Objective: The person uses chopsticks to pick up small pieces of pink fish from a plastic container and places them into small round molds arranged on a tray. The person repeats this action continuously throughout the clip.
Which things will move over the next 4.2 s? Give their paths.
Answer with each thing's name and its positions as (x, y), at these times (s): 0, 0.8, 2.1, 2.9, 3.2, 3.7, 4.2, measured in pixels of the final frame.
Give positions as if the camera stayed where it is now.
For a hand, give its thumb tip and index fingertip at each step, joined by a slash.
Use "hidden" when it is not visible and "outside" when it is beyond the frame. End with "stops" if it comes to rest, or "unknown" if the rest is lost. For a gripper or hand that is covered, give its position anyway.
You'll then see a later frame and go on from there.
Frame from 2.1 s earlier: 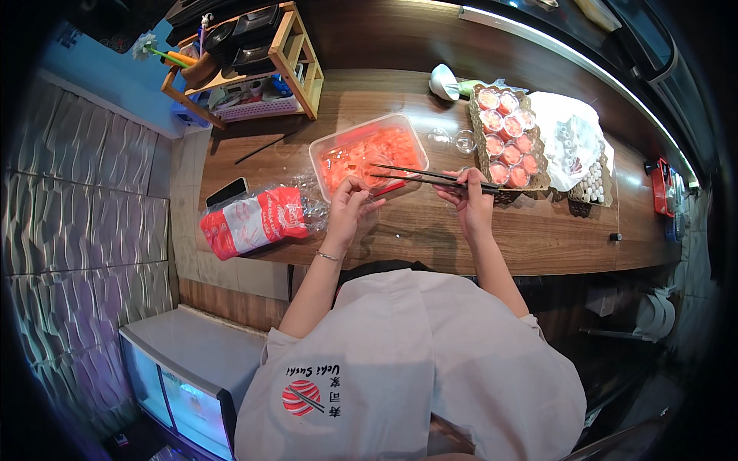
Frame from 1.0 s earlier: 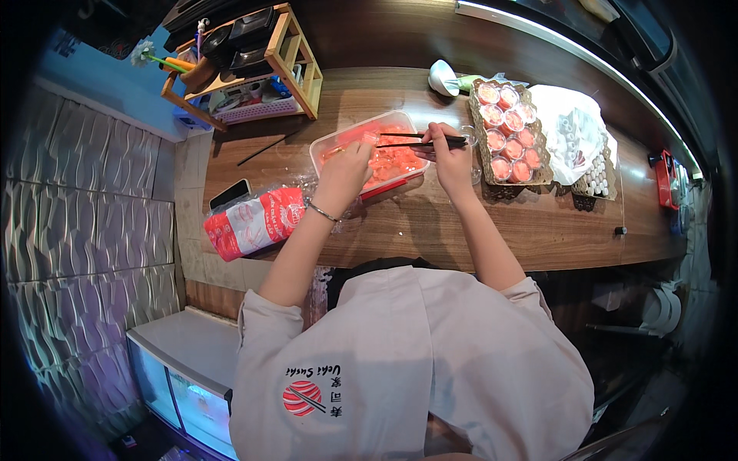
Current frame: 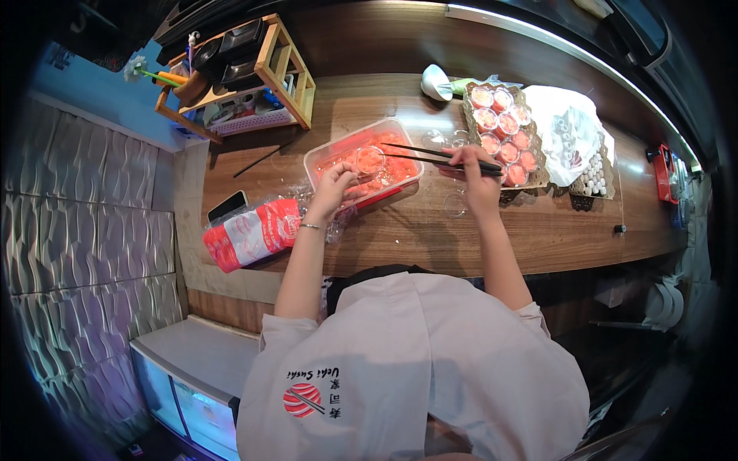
pair of black chopsticks: (442, 159) (436, 174) (438, 196) (427, 195) (428, 190) (429, 190) hidden
small clear plastic portion cup: (368, 160) (366, 178) (401, 184) (382, 190) (393, 193) (397, 192) (437, 162)
left hand: (355, 173)/(357, 174) (361, 178)/(362, 178) (397, 186)/(401, 159) (381, 178)/(384, 167) (383, 180)/(391, 172) (387, 178)/(397, 174) (396, 172)/(405, 164)
right hand: (464, 149)/(451, 161) (469, 164)/(453, 176) (419, 175)/(411, 193) (395, 187)/(394, 178) (400, 189)/(402, 186) (402, 187)/(406, 188) (450, 160)/(451, 158)

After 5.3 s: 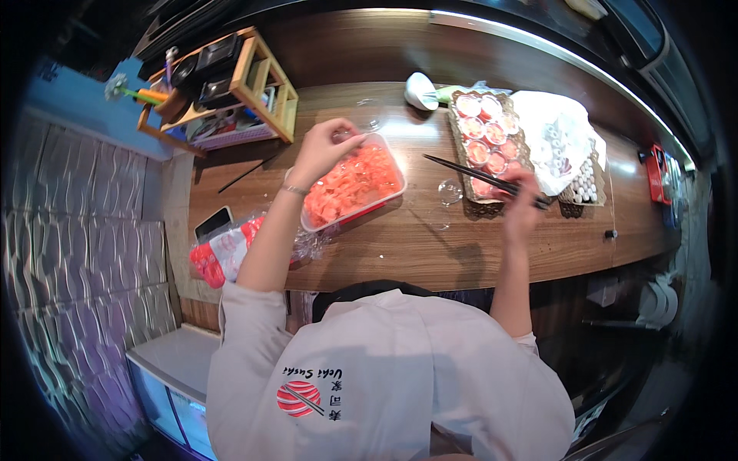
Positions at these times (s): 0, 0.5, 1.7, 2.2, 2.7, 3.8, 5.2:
pair of black chopsticks: (485, 179) (384, 176) (408, 177) (401, 174) (398, 186) (406, 186) (366, 187)
small clear plastic portion cup: hidden hidden hidden hidden hidden (265, 185) (313, 182)
left hand: (363, 139)/(359, 139) (261, 247)/(264, 247) (279, 231)/(279, 227) (273, 224)/(271, 216) (283, 222)/(279, 213) (269, 188)/(270, 192) (293, 171)/(303, 167)
right hand: (529, 179)/(507, 180) (381, 181)/(383, 174) (439, 169)/(424, 180) (420, 162)/(412, 170) (422, 171)/(412, 182) (449, 179)/(435, 191) (401, 170)/(391, 187)

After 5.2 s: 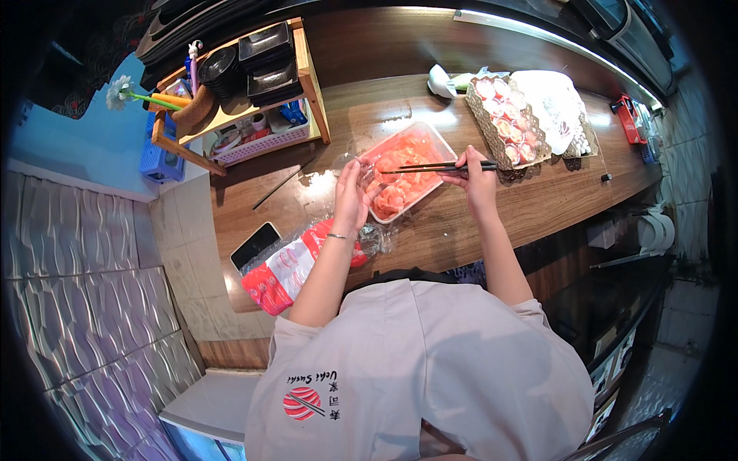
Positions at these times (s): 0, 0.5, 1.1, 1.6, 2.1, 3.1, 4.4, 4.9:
pair of black chopsticks: (439, 167) (431, 168) (421, 171) (416, 175) (430, 175) (417, 183) (430, 175) (431, 175)
small clear plastic portion cup: (378, 173) (370, 174) (360, 178) (356, 180) (342, 187) (336, 189) (367, 178) (369, 178)
left hand: (356, 164)/(364, 160) (342, 171)/(353, 166) (333, 176)/(342, 168) (332, 176)/(341, 172) (310, 186)/(320, 180) (305, 189)/(314, 183) (333, 176)/(347, 167) (334, 176)/(349, 169)
right hand: (471, 147)/(462, 164) (469, 153)/(459, 167) (455, 154)/(445, 169) (450, 154)/(439, 169) (447, 158)/(439, 169) (427, 167)/(424, 181) (470, 159)/(458, 175) (474, 160)/(459, 173)

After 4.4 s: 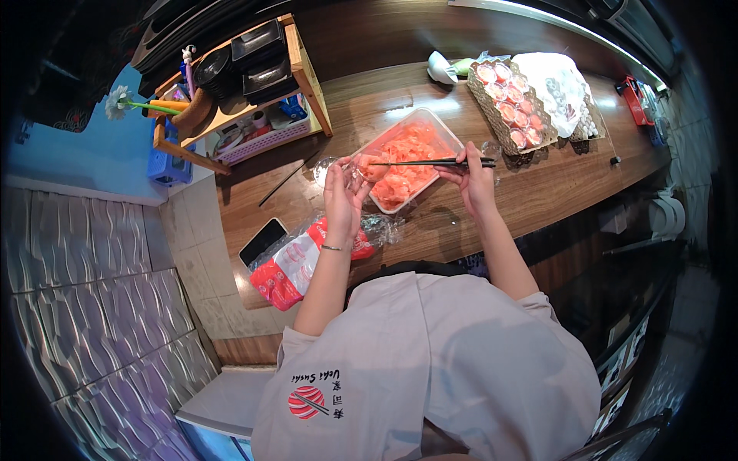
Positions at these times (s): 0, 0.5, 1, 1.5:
pair of black chopsticks: (432, 163) (433, 163) (428, 166) (421, 179)
small clear plastic portion cup: (369, 168) (372, 169) (361, 167) (352, 158)
left hand: (335, 168)/(349, 158) (335, 168)/(351, 160) (324, 169)/(340, 159) (313, 174)/(325, 161)
right hand: (473, 144)/(461, 161) (476, 145)/(462, 159) (457, 152)/(444, 165) (431, 183)/(430, 183)

